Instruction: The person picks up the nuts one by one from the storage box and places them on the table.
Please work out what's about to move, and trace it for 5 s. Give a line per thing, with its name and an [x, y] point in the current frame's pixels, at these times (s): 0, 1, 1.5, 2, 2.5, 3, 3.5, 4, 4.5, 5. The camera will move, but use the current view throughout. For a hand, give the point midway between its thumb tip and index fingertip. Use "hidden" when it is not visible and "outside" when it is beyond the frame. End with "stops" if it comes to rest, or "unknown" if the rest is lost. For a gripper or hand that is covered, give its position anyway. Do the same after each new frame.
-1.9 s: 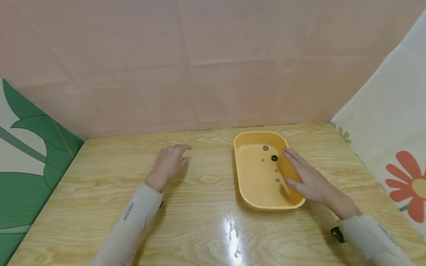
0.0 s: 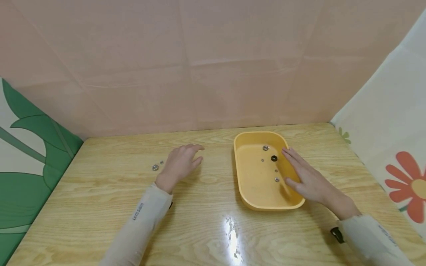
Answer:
left hand: [211, 153] [220, 153] [224, 156] [228, 154] [233, 154] [237, 153] [241, 152] [250, 154] [257, 156] [264, 158]

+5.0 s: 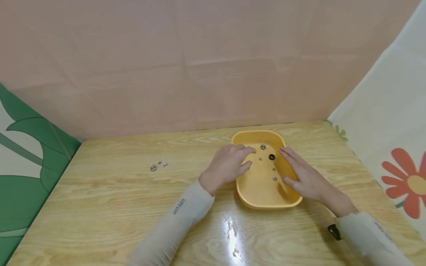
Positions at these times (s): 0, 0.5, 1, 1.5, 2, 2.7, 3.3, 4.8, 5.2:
left hand: [262, 157] [268, 159] [274, 163] [283, 167] [286, 170] [288, 176] [288, 178] [281, 182] [280, 180]

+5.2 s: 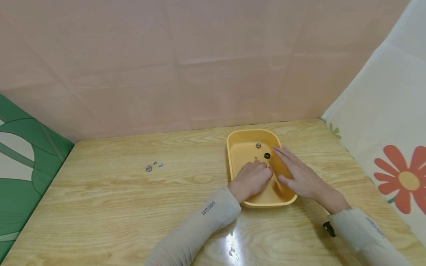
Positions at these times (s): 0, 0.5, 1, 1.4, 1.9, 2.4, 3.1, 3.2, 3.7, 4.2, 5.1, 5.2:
small silver nut: hidden hidden hidden hidden hidden [264, 172] [255, 168] [253, 167] [245, 163] [235, 159] [216, 158] [214, 157]
left hand: [276, 179] [273, 179] [274, 176] [277, 175] [275, 178] [272, 174] [265, 168] [263, 168] [256, 164] [245, 161] [226, 158] [225, 157]

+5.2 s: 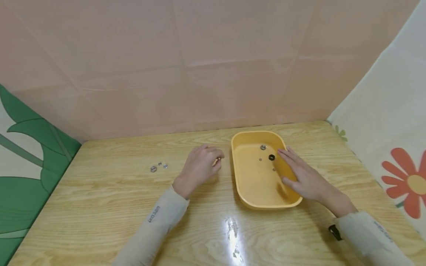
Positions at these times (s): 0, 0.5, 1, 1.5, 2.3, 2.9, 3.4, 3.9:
small silver nut: [218, 158] [212, 159] [205, 160] [197, 161] [188, 162] [181, 163] [174, 166] [166, 168]
left hand: [229, 158] [223, 159] [215, 160] [208, 161] [198, 162] [191, 164] [185, 167] [178, 169]

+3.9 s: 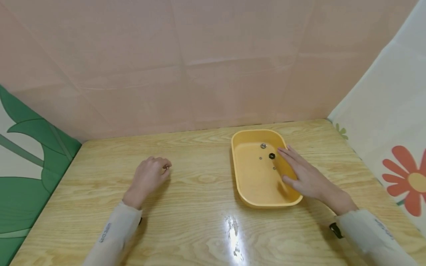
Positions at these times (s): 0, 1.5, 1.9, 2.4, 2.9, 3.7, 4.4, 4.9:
left hand: [178, 168] [162, 177] [163, 178] [164, 173] [170, 171] [178, 168] [188, 164] [192, 162]

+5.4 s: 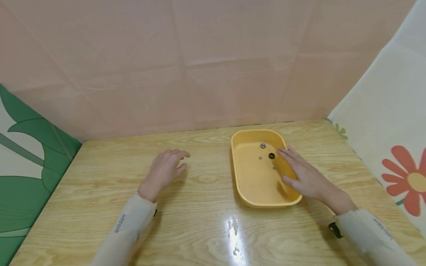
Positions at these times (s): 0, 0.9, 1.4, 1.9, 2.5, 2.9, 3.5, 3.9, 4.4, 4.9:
left hand: [196, 161] [204, 158] [209, 157] [214, 156] [219, 155] unknown

